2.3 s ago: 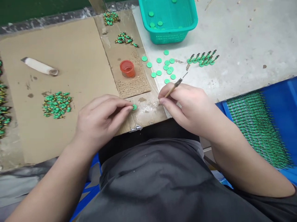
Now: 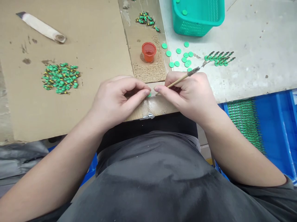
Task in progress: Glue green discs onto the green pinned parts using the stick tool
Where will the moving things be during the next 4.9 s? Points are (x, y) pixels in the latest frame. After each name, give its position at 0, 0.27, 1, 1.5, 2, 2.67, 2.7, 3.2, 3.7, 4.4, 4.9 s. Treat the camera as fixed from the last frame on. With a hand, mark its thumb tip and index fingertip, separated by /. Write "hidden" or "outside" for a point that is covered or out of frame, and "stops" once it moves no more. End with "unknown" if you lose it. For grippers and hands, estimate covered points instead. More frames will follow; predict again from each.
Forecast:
wooden stick tool with needle tip: (182, 79) (184, 79) (175, 83) (164, 83) (180, 74) (172, 76) (172, 76) (168, 72) (180, 80) (197, 91) (195, 93)
green disc: (149, 94) (150, 95) hidden hidden (149, 93) (149, 94) (149, 94) (149, 95) (149, 95) (156, 98) (170, 101)
green and gold pinned part: (157, 94) (156, 95) hidden hidden hidden (149, 93) (149, 93) (149, 93) (147, 93) (154, 91) (167, 91)
left hand: (147, 90)/(147, 94) (147, 90)/(148, 93) (148, 91)/(148, 93) (147, 90)/(147, 93) (145, 90)/(147, 93) (146, 93)/(145, 94) (146, 93)/(145, 94) (146, 94)/(144, 95) (146, 94)/(145, 93) (149, 85)/(149, 92) (163, 79)/(162, 93)
right hand: (154, 85)/(165, 98) (155, 87)/(163, 96) (149, 90)/(155, 96) (145, 91)/(145, 91) (159, 88)/(164, 92) (154, 90)/(155, 94) (154, 91)/(155, 94) (151, 89)/(155, 93) unknown

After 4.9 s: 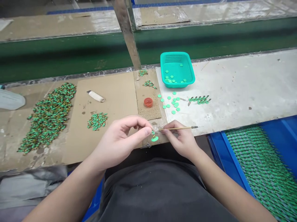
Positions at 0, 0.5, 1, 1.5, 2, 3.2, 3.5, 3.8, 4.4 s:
wooden stick tool with needle tip: (180, 128) (176, 124) (176, 122) (173, 121) (166, 120) (177, 125) (177, 124) (175, 125) (184, 122)
green disc: (155, 139) (156, 131) (158, 130) (158, 131) hidden (159, 130) stops
green and gold pinned part: (153, 133) (157, 129) (158, 130) (157, 131) hidden (159, 130) stops
left hand: (150, 127)/(150, 134) (154, 132)/(155, 129) (155, 131)/(155, 132) (154, 132)/(155, 132) (154, 131)/(155, 132) (156, 132)/(157, 130) (156, 131)/(158, 131) (155, 132)/(157, 132) (155, 133)/(157, 130)
right hand: (163, 130)/(165, 134) (163, 130)/(163, 133) (160, 130)/(160, 133) (159, 129)/(159, 133) (158, 130)/(155, 133) (162, 132)/(160, 133) (162, 131)/(160, 133) (161, 131)/(159, 134) (164, 130)/(165, 133)

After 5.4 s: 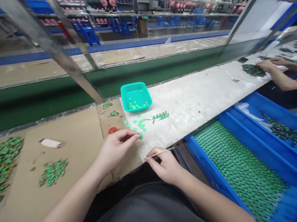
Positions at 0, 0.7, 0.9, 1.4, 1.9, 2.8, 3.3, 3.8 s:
wooden stick tool with needle tip: (161, 152) (177, 150) (179, 148) (188, 143) (180, 140) (139, 131) (126, 120) (119, 122)
green disc: (141, 137) (152, 122) (154, 120) stops
green and gold pinned part: (140, 134) (152, 120) (154, 118) stops
green disc: hidden hidden hidden hidden hidden (123, 156) (117, 156) (119, 157)
left hand: (139, 135)/(138, 138) (159, 117)/(159, 117) (152, 113)/(151, 112) (144, 130)/(145, 131) (123, 155)/(123, 160) (120, 158)/(124, 157) (114, 170)/(118, 160) (114, 172)/(119, 162)
right hand: (146, 159)/(146, 162) (166, 155)/(166, 158) (169, 154)/(168, 157) (189, 148)/(182, 147) (180, 137)/(174, 143) (130, 134)/(137, 135) (115, 124)/(118, 126) (108, 130)/(112, 135)

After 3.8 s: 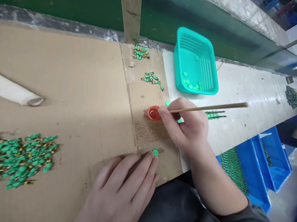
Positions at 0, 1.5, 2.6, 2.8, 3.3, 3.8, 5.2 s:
wooden stick tool with needle tip: (202, 109) (219, 189) (208, 185) (207, 185) (206, 186) hidden (230, 169)
left hand: (151, 177)/(157, 163) (153, 179)/(157, 166) (149, 181)/(159, 162) (148, 182)/(159, 162) (147, 182)/(159, 162) (155, 178)/(159, 159) (155, 178)/(159, 161)
right hand: (162, 109)/(169, 123) (173, 161)/(173, 169) (165, 161)/(165, 169) stops

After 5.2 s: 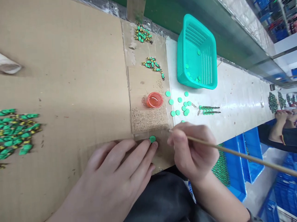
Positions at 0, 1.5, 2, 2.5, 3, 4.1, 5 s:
wooden stick tool with needle tip: (230, 151) (202, 160) (233, 135) (228, 146) (223, 146) (220, 160) (227, 217)
green disc: (152, 139) (152, 138) (152, 138) (152, 138) (154, 140) (153, 146) (153, 146)
left hand: (150, 166)/(154, 150) (148, 165)/(152, 152) (151, 163)/(156, 144) (151, 160)/(157, 144) (155, 167)/(157, 148) unknown
right hand: (171, 134)/(173, 140) (161, 147)/(163, 156) (206, 126)/(203, 135) (203, 141)/(203, 145) (202, 144)/(197, 148) (204, 155)/(190, 150) (196, 195)/(186, 197)

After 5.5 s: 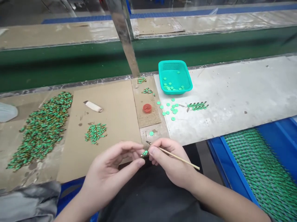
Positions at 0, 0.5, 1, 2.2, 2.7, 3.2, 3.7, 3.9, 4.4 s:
wooden stick tool with needle tip: (173, 155) (174, 158) (181, 122) (180, 129) (166, 128) (164, 128) (170, 122) (167, 120) (165, 117)
green and gold pinned part: (145, 153) (147, 147) hidden hidden hidden hidden (159, 132) (160, 134) (156, 132)
left hand: (142, 158)/(142, 152) (143, 145)/(143, 144) (149, 131)/(150, 132) (151, 135)/(154, 134) stops
right hand: (147, 151)/(149, 158) (158, 148)/(154, 146) (177, 123)/(180, 114) (171, 131)/(174, 136) (157, 131)/(160, 135) (154, 132)/(156, 133) (156, 128)/(158, 128) (157, 129)/(160, 131) (152, 128)/(157, 133)

